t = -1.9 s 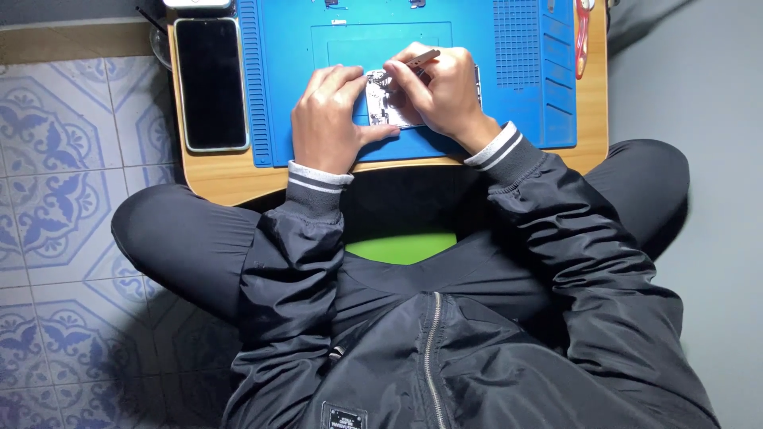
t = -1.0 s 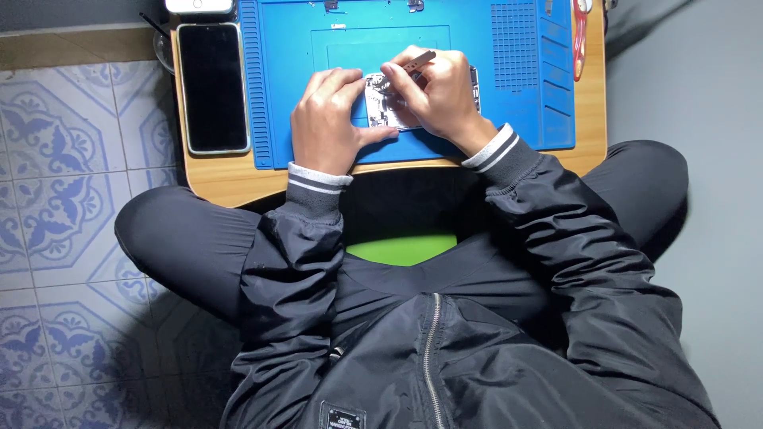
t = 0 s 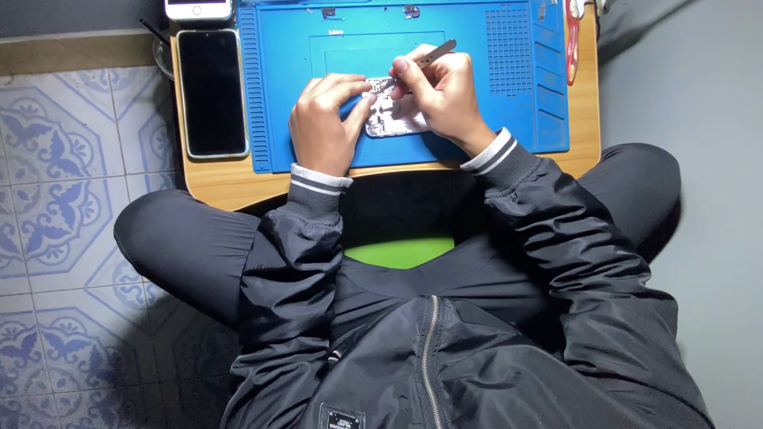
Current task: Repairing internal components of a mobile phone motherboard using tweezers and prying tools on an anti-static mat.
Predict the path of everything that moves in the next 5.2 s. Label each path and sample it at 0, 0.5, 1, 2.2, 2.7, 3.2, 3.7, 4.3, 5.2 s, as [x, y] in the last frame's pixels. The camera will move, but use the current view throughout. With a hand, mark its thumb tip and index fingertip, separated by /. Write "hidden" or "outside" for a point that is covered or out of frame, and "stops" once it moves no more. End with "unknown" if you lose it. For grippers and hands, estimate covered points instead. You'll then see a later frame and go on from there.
metal tweezers: [426, 61] [447, 43] [430, 50] [420, 54] [413, 50] stops
right hand: [397, 59]/[394, 80] [423, 36]/[421, 51] [403, 53]/[404, 66] [393, 58]/[398, 71] [386, 46]/[388, 72] [387, 46]/[388, 72] [387, 50]/[390, 72] stops

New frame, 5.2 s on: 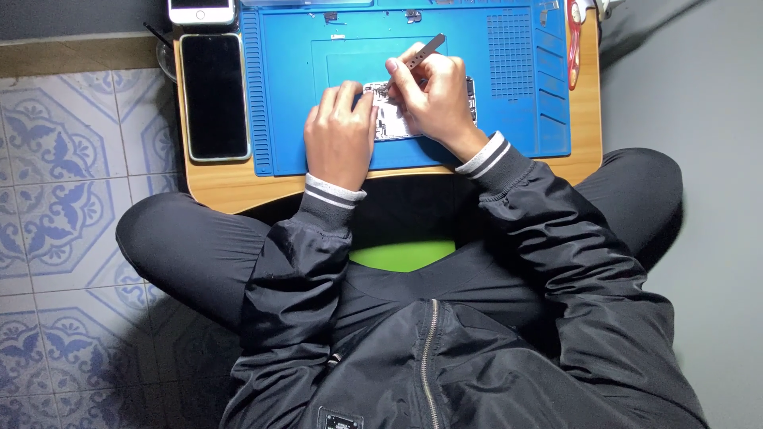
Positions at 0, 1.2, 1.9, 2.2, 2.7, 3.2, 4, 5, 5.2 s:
metal tweezers: [415, 61] [454, 36] [463, 41] [461, 42] [446, 57] [413, 93] stops
right hand: [389, 60]/[394, 81] [427, 31]/[424, 40] [441, 40]/[441, 47] [441, 40]/[440, 48] [422, 57]/[421, 59] [390, 92]/[394, 89] stops

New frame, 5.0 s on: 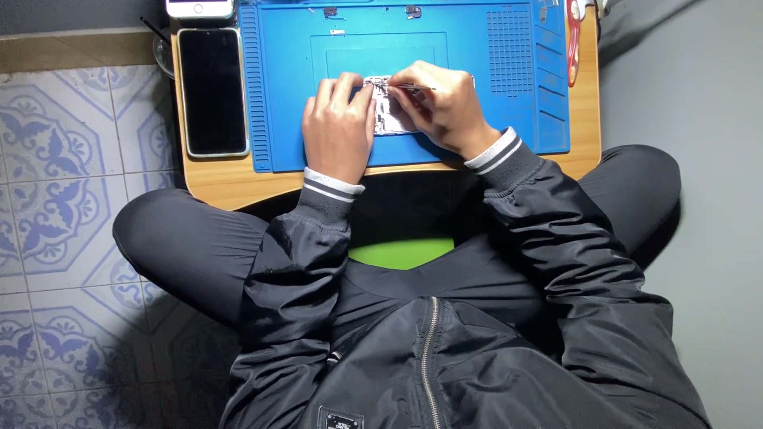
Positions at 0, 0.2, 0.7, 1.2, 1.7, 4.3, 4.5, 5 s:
metal tweezers: [412, 87] [413, 89] [484, 42] [537, 24] hidden [519, 41] stops
blue precision screwdriver: hidden hidden hidden hidden hidden outside [408, 50] [398, 39]
right hand: [392, 88]/[393, 85] [392, 89]/[393, 85] [457, 37]/[453, 28] [559, 19]/[545, 11] [532, 24]/[534, 17] outside [418, 40]/[417, 39] [392, 45]/[400, 25]

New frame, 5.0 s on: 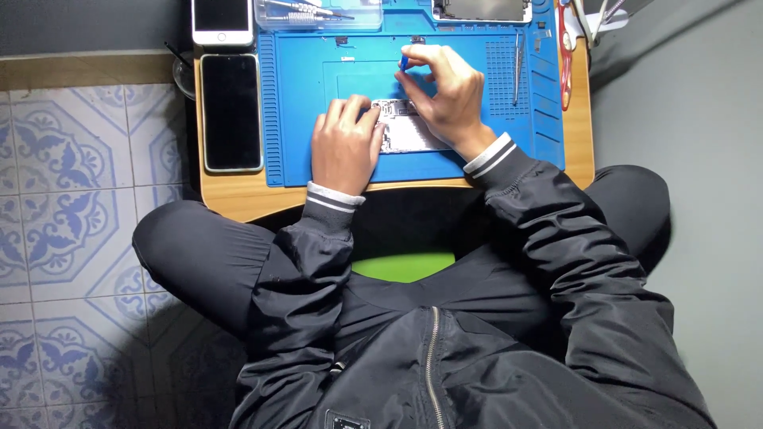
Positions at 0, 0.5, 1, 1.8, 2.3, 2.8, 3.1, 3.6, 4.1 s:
blue precision screwdriver: [403, 64] [395, 76] [392, 78] [393, 78] [391, 78] [397, 74] stops
right hand: [397, 70]/[405, 52] [386, 89]/[405, 57] [381, 94]/[401, 62] [381, 93]/[403, 62] [380, 93]/[402, 62] [382, 90]/[407, 57] stops

